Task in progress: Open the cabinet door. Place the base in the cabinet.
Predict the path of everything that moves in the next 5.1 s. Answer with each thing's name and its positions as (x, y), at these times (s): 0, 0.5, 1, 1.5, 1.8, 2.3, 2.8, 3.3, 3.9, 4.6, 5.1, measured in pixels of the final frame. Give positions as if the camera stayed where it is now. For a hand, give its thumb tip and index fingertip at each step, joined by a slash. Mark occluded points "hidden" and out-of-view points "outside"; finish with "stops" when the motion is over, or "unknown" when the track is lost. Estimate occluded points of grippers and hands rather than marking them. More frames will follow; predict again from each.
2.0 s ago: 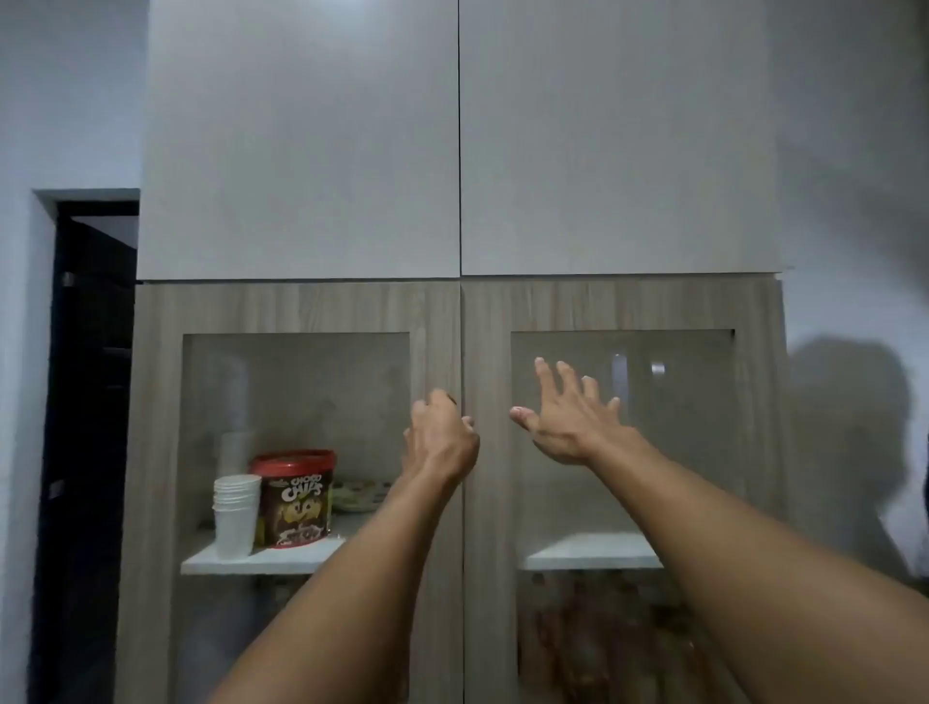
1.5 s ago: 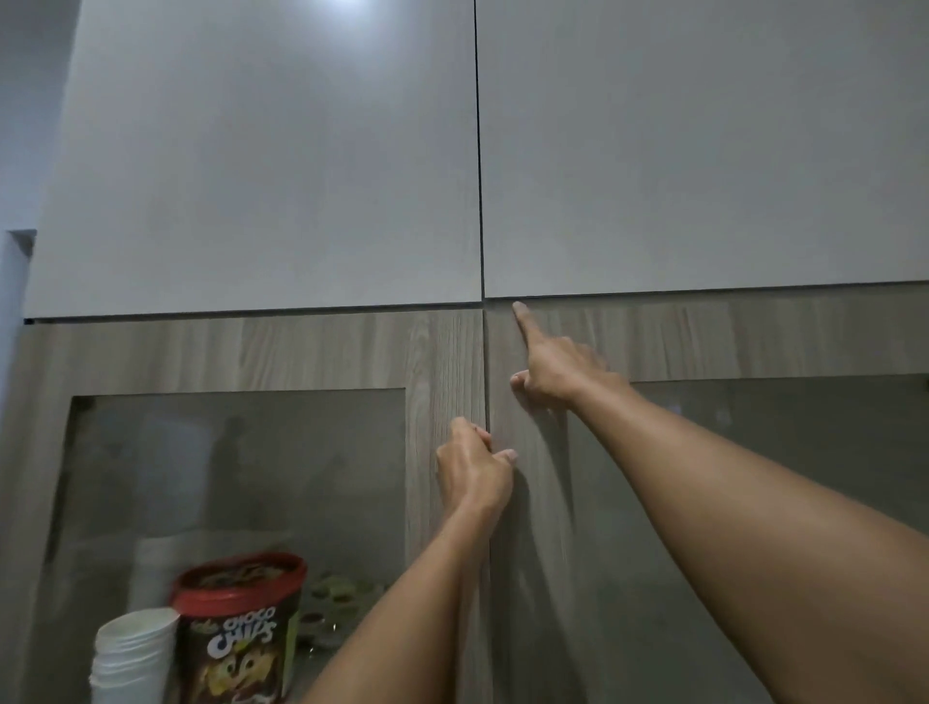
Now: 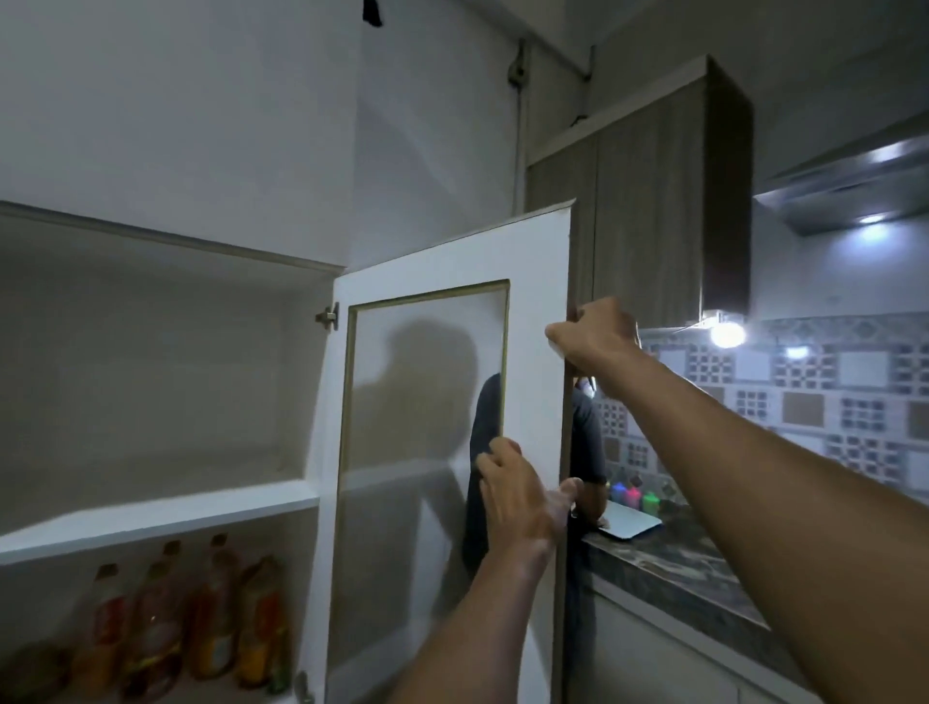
glass-panel cabinet door: (433, 501) (478, 495) (455, 480) stops
round black kettle base: hidden hidden hidden hidden hidden hidden hidden hidden outside (110, 486) (109, 491)
round black kettle base: hidden hidden outside outside outside outside outside outside (130, 490) (201, 470) (193, 475)
left hand: (582, 479)/(525, 453) (607, 489)/(548, 468) (167, 567)/(110, 551) unknown
right hand: (557, 336)/(562, 341) (597, 341)/(609, 316) (241, 498)/(241, 467) outside outside unknown

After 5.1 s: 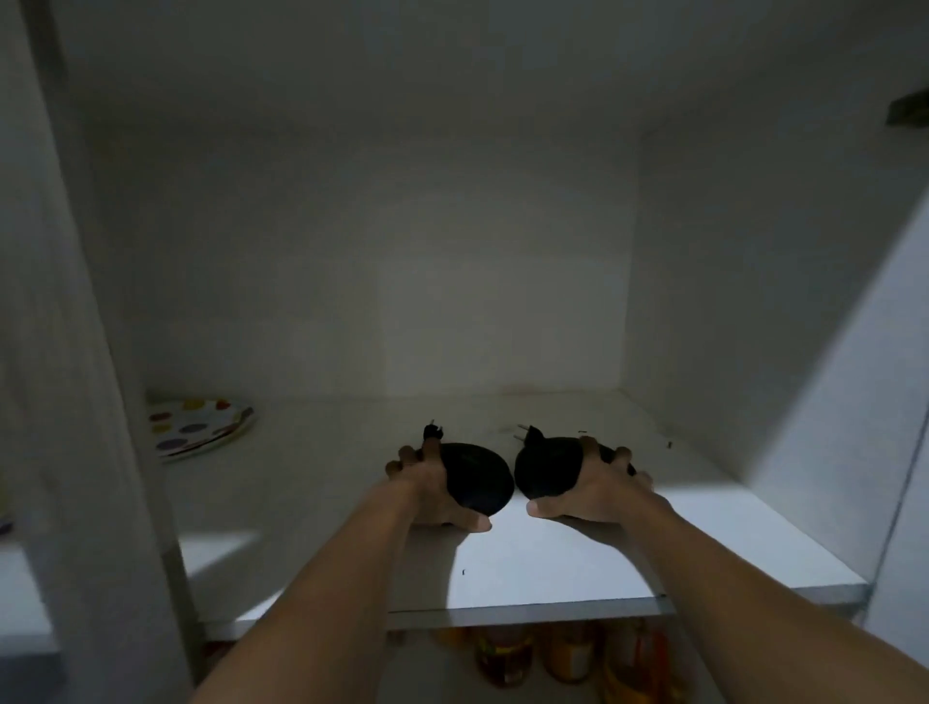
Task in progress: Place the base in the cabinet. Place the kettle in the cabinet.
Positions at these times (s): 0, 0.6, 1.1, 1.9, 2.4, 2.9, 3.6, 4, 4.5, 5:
round black kettle base: (460, 478) (461, 500) stops
round black kettle base: (572, 469) (596, 518) stops
steel electric kettle: hidden hidden hidden hidden hidden hidden (441, 393) (451, 401) (478, 417) (448, 408)
steel electric kettle: hidden hidden hidden hidden hidden hidden (612, 386) (591, 396) (603, 421) (597, 420)
left hand: (487, 521)/(434, 438) outside unknown
right hand: (523, 507)/(580, 444) outside unknown

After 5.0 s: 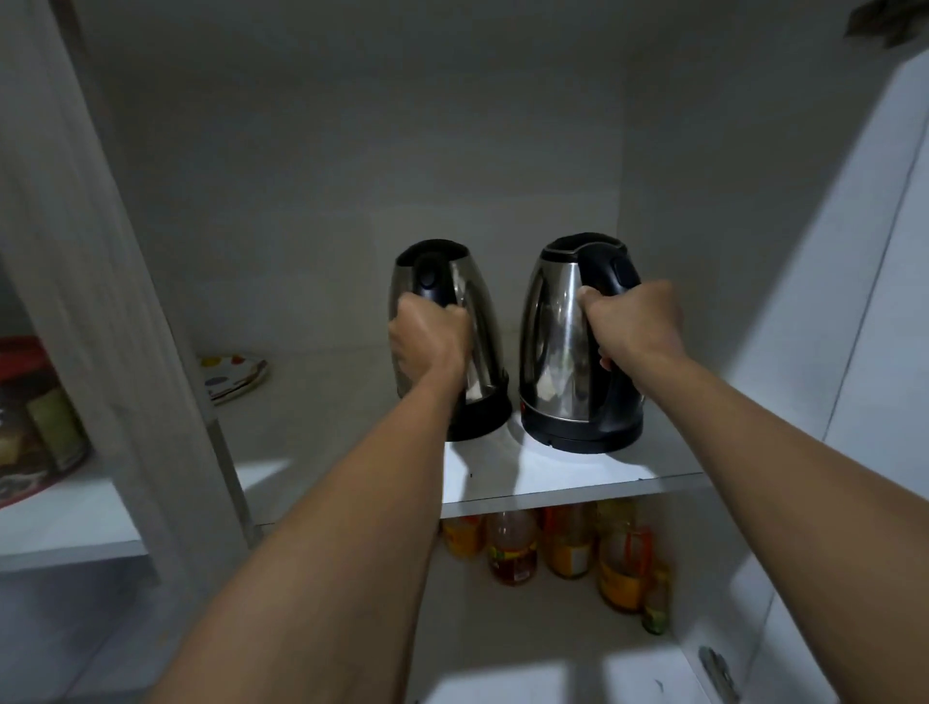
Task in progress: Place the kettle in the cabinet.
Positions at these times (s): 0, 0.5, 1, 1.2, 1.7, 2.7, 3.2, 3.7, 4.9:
round black kettle base: (467, 421) (462, 419) (457, 379) (454, 362) (453, 360) hidden hidden hidden hidden
round black kettle base: (581, 435) (563, 425) (528, 368) (520, 351) (526, 343) hidden hidden hidden hidden
steel electric kettle: (447, 334) (440, 334) (440, 308) (438, 298) (443, 296) hidden hidden hidden (440, 302)
steel electric kettle: (581, 340) (573, 334) (534, 301) (525, 292) (526, 286) hidden hidden hidden (531, 286)
left hand: (442, 306)/(437, 306) (454, 372)/(430, 364) (454, 348)/(433, 343) (454, 338)/(437, 338) (455, 356)/(427, 355) unknown
right hand: (579, 290)/(591, 308) (560, 390)/(600, 401) (529, 349)/(555, 344) (513, 334)/(539, 329) (528, 348)/(560, 341) unknown

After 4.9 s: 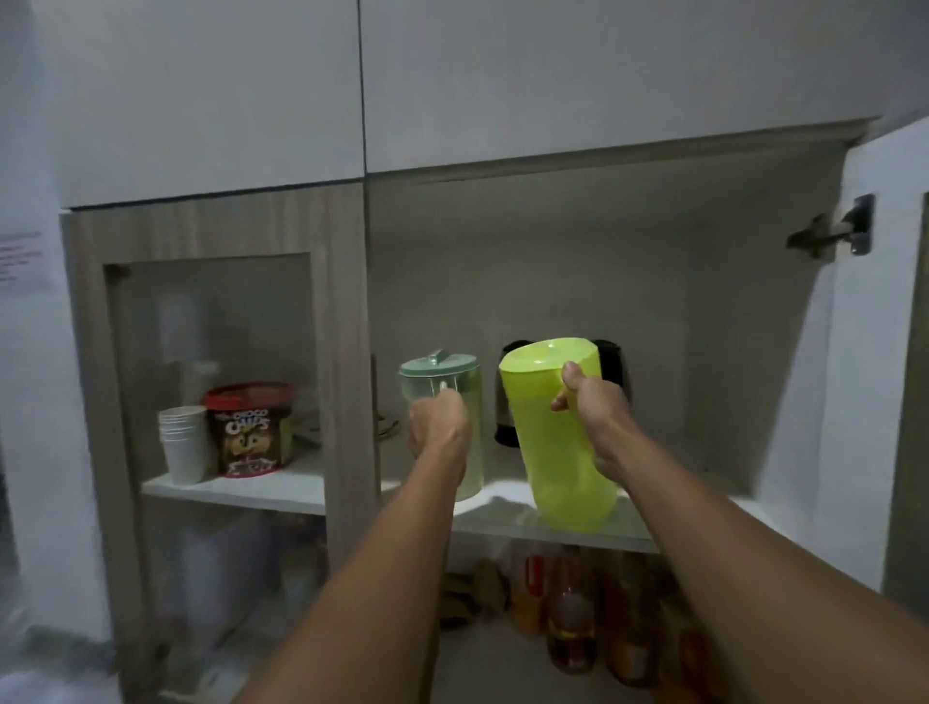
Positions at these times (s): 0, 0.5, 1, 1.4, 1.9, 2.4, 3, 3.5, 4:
lime-yellow plastic pitcher: (560, 433) (475, 400) (469, 388) stops
clear pitcher with green lid: (443, 425) (416, 402) (426, 394) stops
left hand: (444, 394)/(446, 408) (423, 388)/(421, 406) (429, 379)/(424, 387) (433, 381)/(425, 394) (433, 434)/(426, 449) outside unknown
right hand: (567, 365)/(555, 404) (483, 353)/(475, 377) (479, 347)/(470, 364) (479, 378)/(480, 392) (461, 421)/(461, 433) (153, 526)/(161, 543) unknown

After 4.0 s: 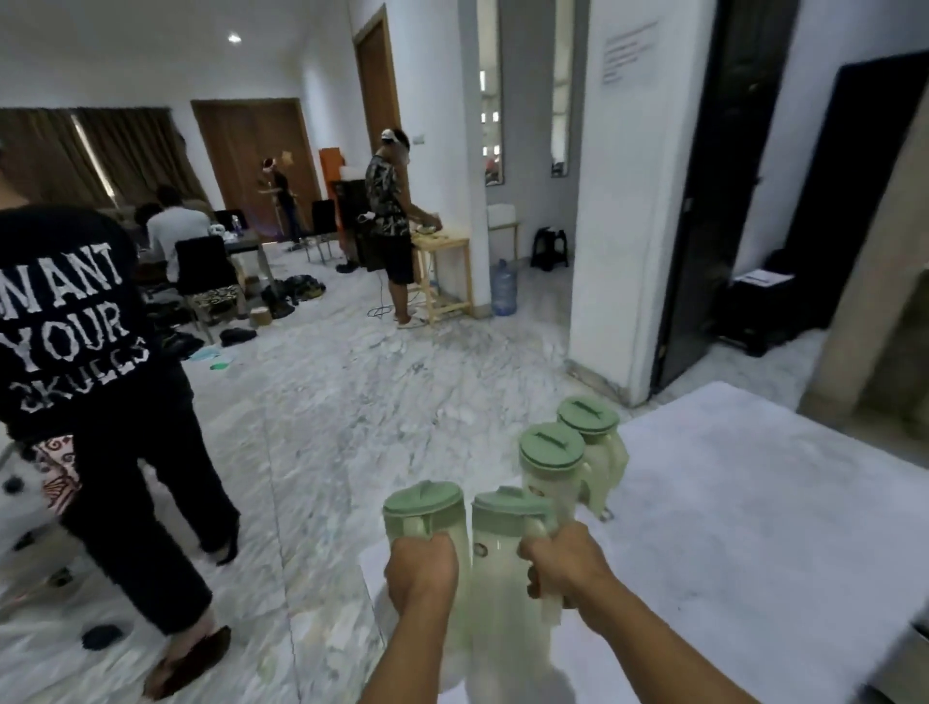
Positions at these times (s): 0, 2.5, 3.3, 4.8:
clear pitcher with green lid: (428, 566) outside outside outside

